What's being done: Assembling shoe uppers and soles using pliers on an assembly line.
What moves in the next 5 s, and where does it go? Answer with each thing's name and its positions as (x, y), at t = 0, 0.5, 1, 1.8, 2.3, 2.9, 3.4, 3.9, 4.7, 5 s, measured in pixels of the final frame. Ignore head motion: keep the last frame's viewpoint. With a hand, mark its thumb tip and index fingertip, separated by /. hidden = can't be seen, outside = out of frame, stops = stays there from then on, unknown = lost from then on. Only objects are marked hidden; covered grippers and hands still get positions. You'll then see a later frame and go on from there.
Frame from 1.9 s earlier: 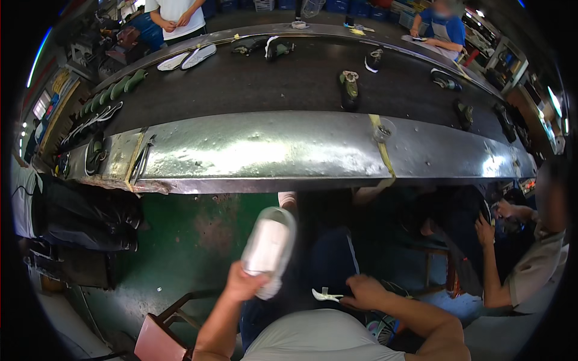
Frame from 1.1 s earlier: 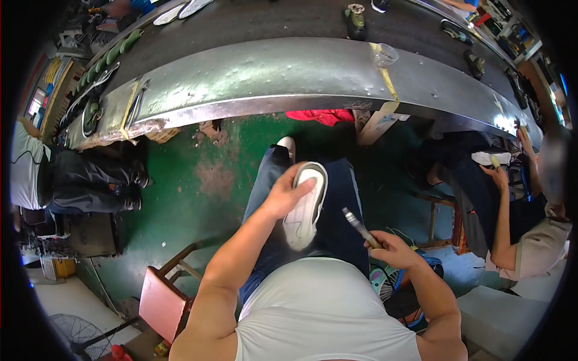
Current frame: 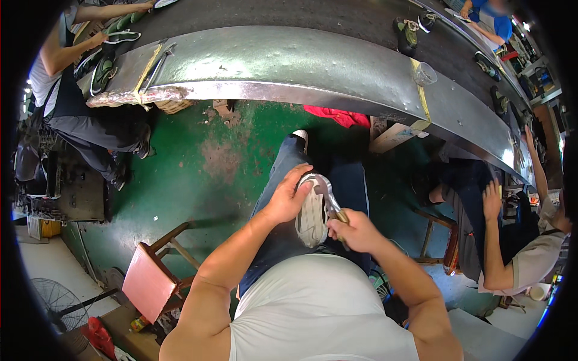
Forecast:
green and black shoe with white bottom: (312, 212) (309, 210) (314, 213) (323, 214) (315, 202) (330, 217) (323, 207) (323, 212) (319, 199) (324, 201)
metal lasting pliers: (332, 204) (321, 199) (339, 211) (351, 203) (340, 192) (339, 220) (339, 245) stops
left hand: (309, 185)/(310, 166) (297, 183)/(304, 166) (313, 186)/(313, 166) (326, 185)/(326, 171) (315, 170)/(316, 160) (329, 242)/(332, 215) (303, 237)/(327, 216) (311, 194)/(317, 180) (303, 178)/(315, 180) (311, 177)/(322, 181)
right hand: (331, 223)/(329, 222) (326, 208)/(328, 202) (342, 237)/(337, 234) (348, 216)/(350, 225) (338, 207)/(341, 211) (347, 193)/(320, 196) (338, 206)/(318, 199) (335, 196)/(318, 205) (328, 194)/(315, 199) (333, 197)/(322, 202)

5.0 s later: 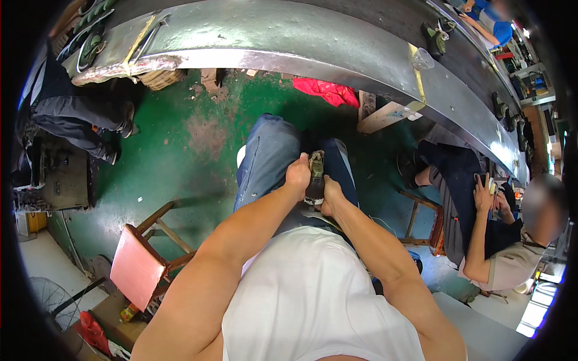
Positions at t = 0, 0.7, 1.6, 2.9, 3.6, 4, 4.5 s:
green and black shoe with white bottom: (315, 178) (326, 177) (346, 158) (309, 176) (328, 183) (330, 182) (324, 171)
metal lasting pliers: (321, 217) (321, 217) (321, 217) (321, 217) (353, 221) (338, 198) (328, 205)
left hand: (303, 153)/(314, 158) (311, 151)/(320, 159) (343, 184)/(332, 128) (292, 172)/(292, 165) (314, 201)/(326, 175) (317, 209)/(314, 179) (297, 172)/(305, 172)
right hand: (324, 175)/(312, 179) (330, 204)/(328, 164) (350, 170)/(353, 125) (318, 183)/(330, 156) (357, 241)/(358, 235) (357, 207)/(355, 188) (331, 218)/(335, 212)

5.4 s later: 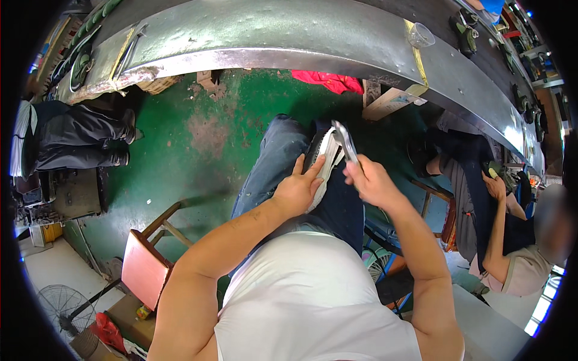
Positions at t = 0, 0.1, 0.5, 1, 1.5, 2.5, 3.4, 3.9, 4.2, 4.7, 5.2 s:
green and black shoe with white bottom: (323, 165) (323, 166) (317, 174) (318, 172) (325, 167) (320, 181) (317, 188) (320, 178) (323, 179) (320, 181) (325, 177)
metal lasting pliers: (348, 148) (335, 152) (334, 168) (326, 195) (362, 199) (347, 194) (339, 182) (335, 193) (337, 191) (334, 192) (337, 188)
left hand: (318, 181)/(321, 156) (320, 184)/(322, 157) (305, 194)/(297, 175) (305, 204)/(295, 177) (303, 192)/(300, 156) (309, 172)/(303, 174) (299, 167)/(310, 165) (319, 177)/(313, 156) (321, 177)/(316, 159) (317, 169)/(311, 156) (327, 163)/(327, 160)
right hand: (347, 174)/(348, 177) (339, 162)/(346, 167) (337, 177)/(343, 188) (329, 206)/(337, 211) (359, 208)/(352, 211) (345, 213)/(351, 212) (347, 199)/(355, 196) (337, 209)/(340, 204) (336, 214)/(336, 214) (328, 208)/(330, 206) (330, 205)/(329, 209)

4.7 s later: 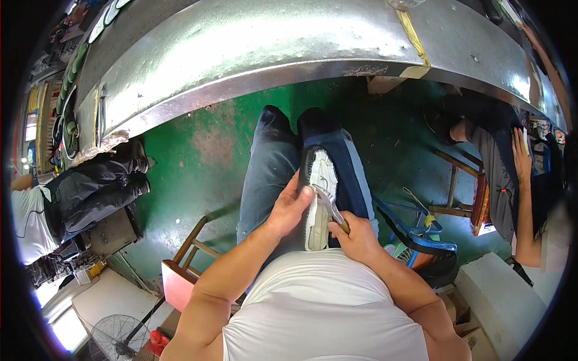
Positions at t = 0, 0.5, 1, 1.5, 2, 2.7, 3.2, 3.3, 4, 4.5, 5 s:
metal lasting pliers: (333, 209) (332, 204) (364, 177) (340, 167) (343, 215) (343, 210) (341, 223) (339, 223) (341, 230) (340, 191) (362, 204)
left hand: (310, 188)/(306, 167) (318, 181)/(322, 170) (329, 176)/(323, 172) (335, 182)/(323, 173) (336, 183)/(325, 175) (323, 209)/(319, 177) (329, 202)/(318, 175) (328, 202)/(316, 174) (324, 214)/(305, 174) (322, 228)/(298, 182) (324, 200)/(299, 172)
right hand: (330, 225)/(334, 220) (331, 222)/(333, 223) (365, 200)/(365, 203) (350, 189)/(362, 189) (362, 237)/(357, 212) (353, 215)/(356, 206) (356, 241)/(361, 233) (353, 243)/(359, 236) (359, 244)/(365, 239) (343, 215)/(356, 215) (356, 221)/(355, 228)

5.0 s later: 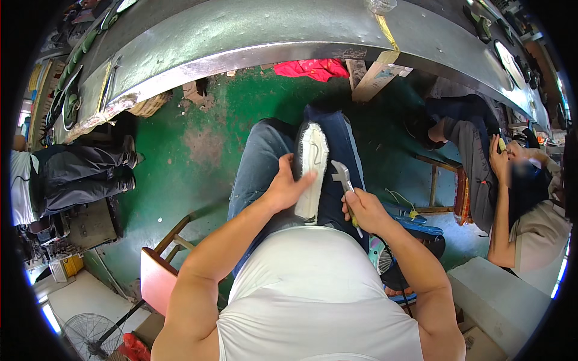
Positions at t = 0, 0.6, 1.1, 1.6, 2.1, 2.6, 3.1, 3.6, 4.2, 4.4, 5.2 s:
green and black shoe with white bottom: (311, 171) (277, 129) (302, 161) (297, 167) outside outside outside outside outside stops
metal lasting pliers: (348, 190) (334, 206) (336, 199) stops
green and black shoe with white bottom: hidden outside outside outside outside outside outside outside outside outside (267, 155)
green and black shoe with white bottom: hidden outside outside outside outside outside outside outside outside outside (171, 31)
left hand: (313, 175)/(290, 153) (242, 116)/(281, 112) (278, 139)/(306, 136) (269, 144)/(298, 139) (280, 90)/(280, 71) (253, 47)/(245, 29) (249, 22)/(243, 18) outside outside outside (234, 143)/(237, 146)
right hand: (345, 193)/(344, 204) (339, 215)/(342, 198) (305, 204)/(316, 151) (299, 214)/(310, 160) (427, 6)/(405, 5) outside/(426, 7) outside outside outside outside (311, 180)/(302, 167)

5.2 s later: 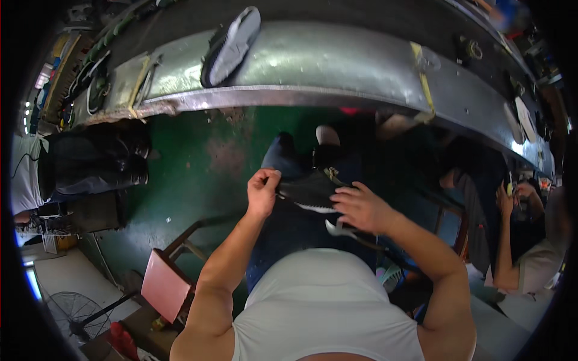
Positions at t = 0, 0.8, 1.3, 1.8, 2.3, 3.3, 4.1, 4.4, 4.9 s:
metal lasting pliers: (350, 235) (350, 235) (350, 235) (350, 235) (376, 218) (366, 193) (361, 189) (368, 198) (372, 198)
green and black shoe with white bottom: (313, 191) (323, 202) (329, 194) (318, 198) (332, 181) (339, 198) (339, 195) (343, 198) (347, 199)
left hand: (275, 170)/(277, 173) (289, 200)/(285, 197) (311, 213)/(305, 182) (339, 215)/(337, 180) (343, 171)/(330, 134) (343, 170)/(338, 151) (339, 166)/(336, 152) (342, 172)/(339, 154) (348, 175)/(343, 156)
right hand: (344, 216)/(339, 205) (332, 179)/(339, 184) (335, 187)/(345, 181) (373, 175)/(376, 172) (382, 242)/(379, 228) (366, 211)/(363, 216) (360, 204)/(361, 213) (368, 217)/(362, 214) (372, 209)/(365, 216)

